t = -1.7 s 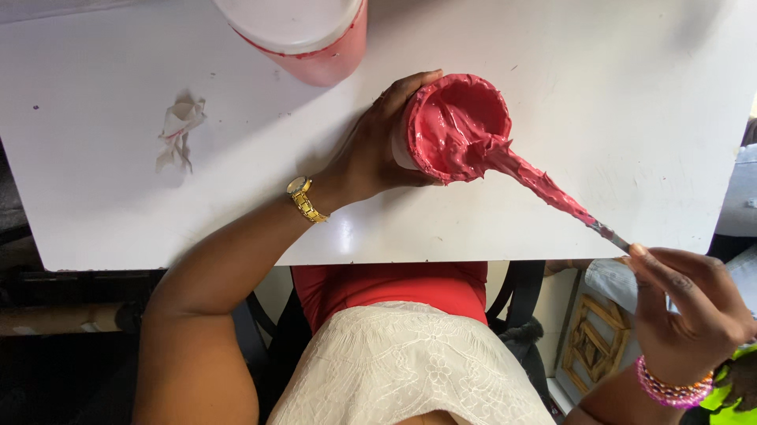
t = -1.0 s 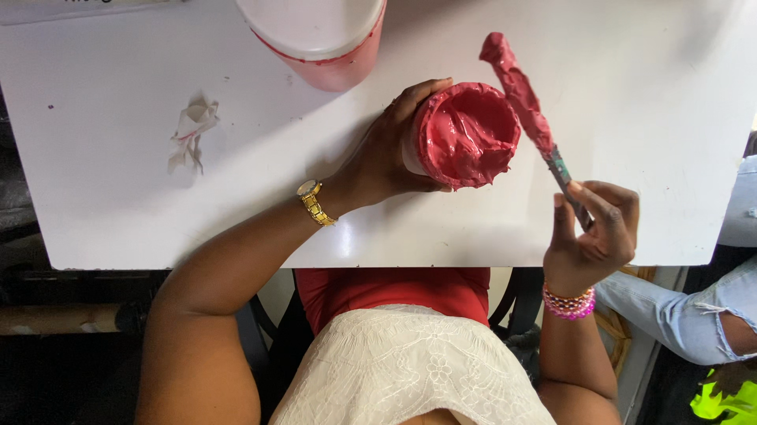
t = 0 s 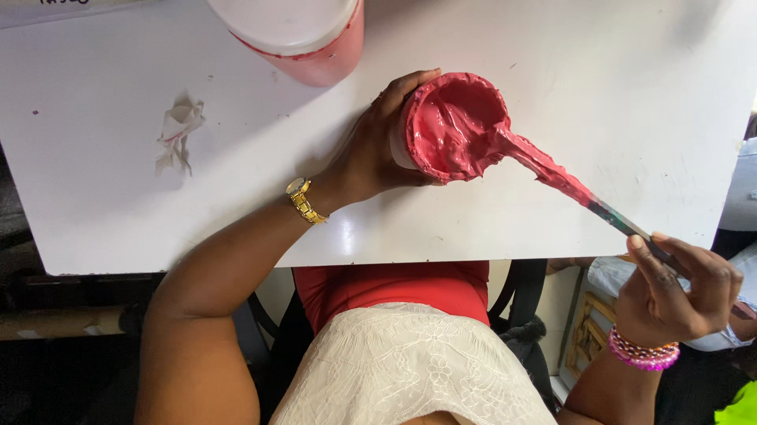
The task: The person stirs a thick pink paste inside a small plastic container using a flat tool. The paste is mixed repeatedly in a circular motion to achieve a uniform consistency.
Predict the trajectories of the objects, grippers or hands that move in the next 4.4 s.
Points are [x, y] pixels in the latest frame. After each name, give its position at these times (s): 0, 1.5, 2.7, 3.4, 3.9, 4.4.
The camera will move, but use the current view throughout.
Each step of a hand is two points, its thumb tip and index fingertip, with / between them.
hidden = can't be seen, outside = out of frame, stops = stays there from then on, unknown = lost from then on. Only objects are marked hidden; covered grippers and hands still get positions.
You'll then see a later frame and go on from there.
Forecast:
flat metal stirring tool: [582, 195] [495, 141] [566, 163] [547, 154] [585, 184] [560, 155]
left hand: [449, 185]/[431, 75] [440, 175]/[428, 75] stops
right hand: [647, 233]/[633, 244] [533, 180]/[542, 170] [590, 197]/[607, 187] [593, 169]/[594, 179] [645, 210]/[640, 220] [593, 191]/[609, 178]

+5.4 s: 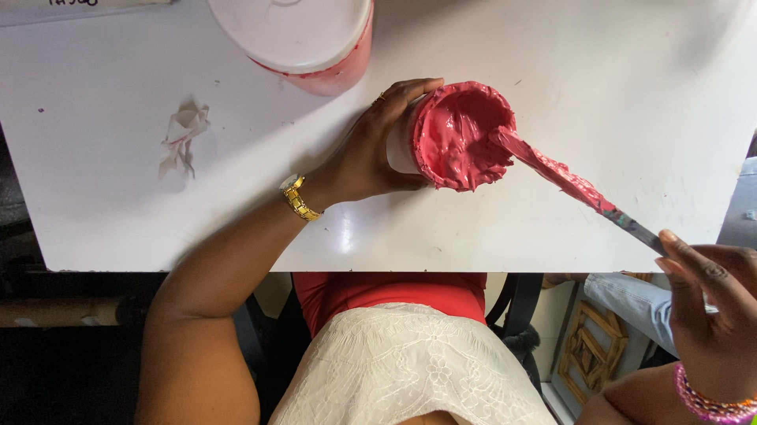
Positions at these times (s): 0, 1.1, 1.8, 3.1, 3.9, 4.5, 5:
flat metal stirring tool: [594, 198] [510, 120] [553, 166] [536, 160] [609, 193] [594, 167] [563, 147]
right hand: [672, 255]/[664, 237] [538, 168]/[546, 152] [603, 198]/[607, 198] [605, 185]/[603, 188] [734, 244]/[700, 224] [686, 215]/[657, 191] [640, 170]/[619, 154]

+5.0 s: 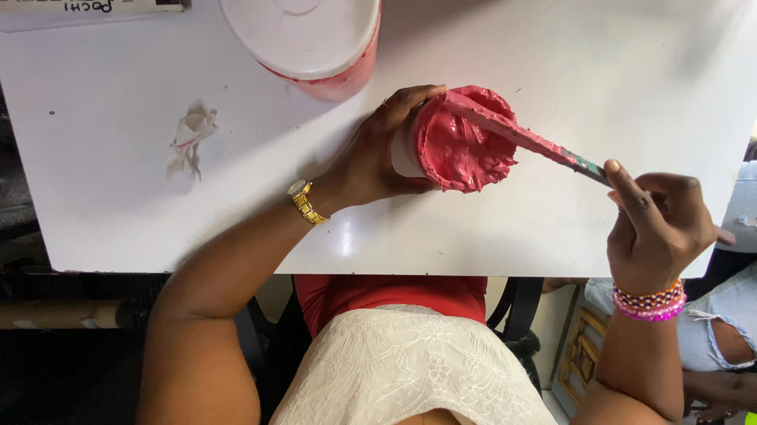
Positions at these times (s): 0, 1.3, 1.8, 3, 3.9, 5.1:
flat metal stirring tool: [562, 156] [508, 188] [528, 152] [516, 174] [475, 179] [485, 168]
left hand: [450, 187]/[440, 92] [456, 196]/[423, 97] [452, 188]/[443, 97] [449, 195]/[429, 111] [452, 193]/[421, 112] [448, 191]/[423, 104]
right hand: [637, 179]/[616, 163] [580, 249]/[556, 213] [588, 220]/[566, 189] [559, 250]/[545, 214] [518, 235]/[514, 210] [530, 230]/[529, 216]

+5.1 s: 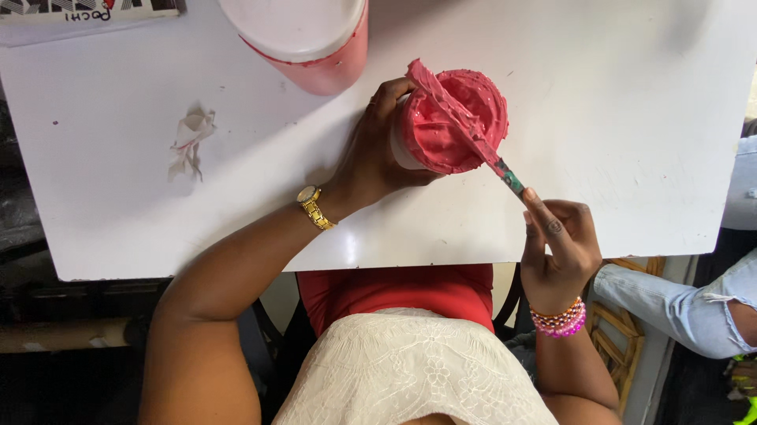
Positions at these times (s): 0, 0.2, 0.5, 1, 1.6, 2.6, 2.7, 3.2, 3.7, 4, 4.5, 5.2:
flat metal stirring tool: [484, 149] [489, 166] [541, 187] [469, 156] [499, 199] [478, 154] [479, 159] [492, 201] [531, 229] [530, 208] [448, 158] [483, 213]
right hand: [534, 208]/[531, 192] [545, 225]/[539, 209] [569, 257]/[566, 232] [500, 235]/[497, 202] [572, 288]/[542, 245] [532, 230]/[528, 202] [536, 233]/[521, 206] [562, 273]/[540, 247] [613, 312]/[583, 271] [552, 268]/[540, 250] [465, 223]/[451, 239] [510, 276]/[499, 295]

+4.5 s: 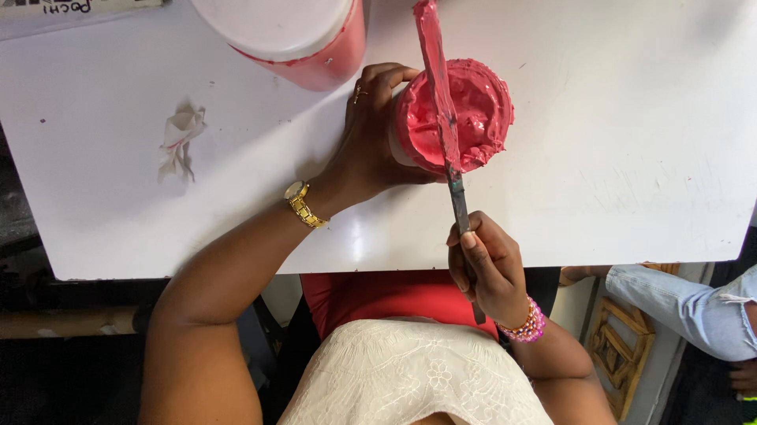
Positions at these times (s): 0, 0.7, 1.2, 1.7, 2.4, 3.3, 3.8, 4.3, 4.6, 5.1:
small plastic container of pink paste: [453, 117] [451, 111] [451, 108] [449, 115] [446, 114] [456, 108] [462, 112] [465, 98] [466, 90] [469, 101]
flat metal stirring tool: [452, 162] [490, 220] [525, 244] [471, 152] [486, 195] [558, 149] [629, 66] [542, 88] [525, 80] [530, 80]
left hand: [453, 185]/[415, 79] [454, 174]/[418, 76] [449, 171]/[411, 78] [449, 168]/[423, 80] [454, 173]/[426, 83] [446, 171]/[417, 52] [452, 180]/[438, 75] [448, 161]/[413, 58] [463, 172]/[415, 50] [457, 162]/[438, 56]
right hand: [469, 234]/[454, 248] [516, 289]/[504, 308] [538, 313]/[521, 327] [478, 245]/[486, 233] [502, 272]/[513, 271] [594, 223]/[596, 214] [658, 117]/[654, 116] [546, 150]/[544, 140] [530, 146]/[532, 137] [537, 150]/[539, 135]

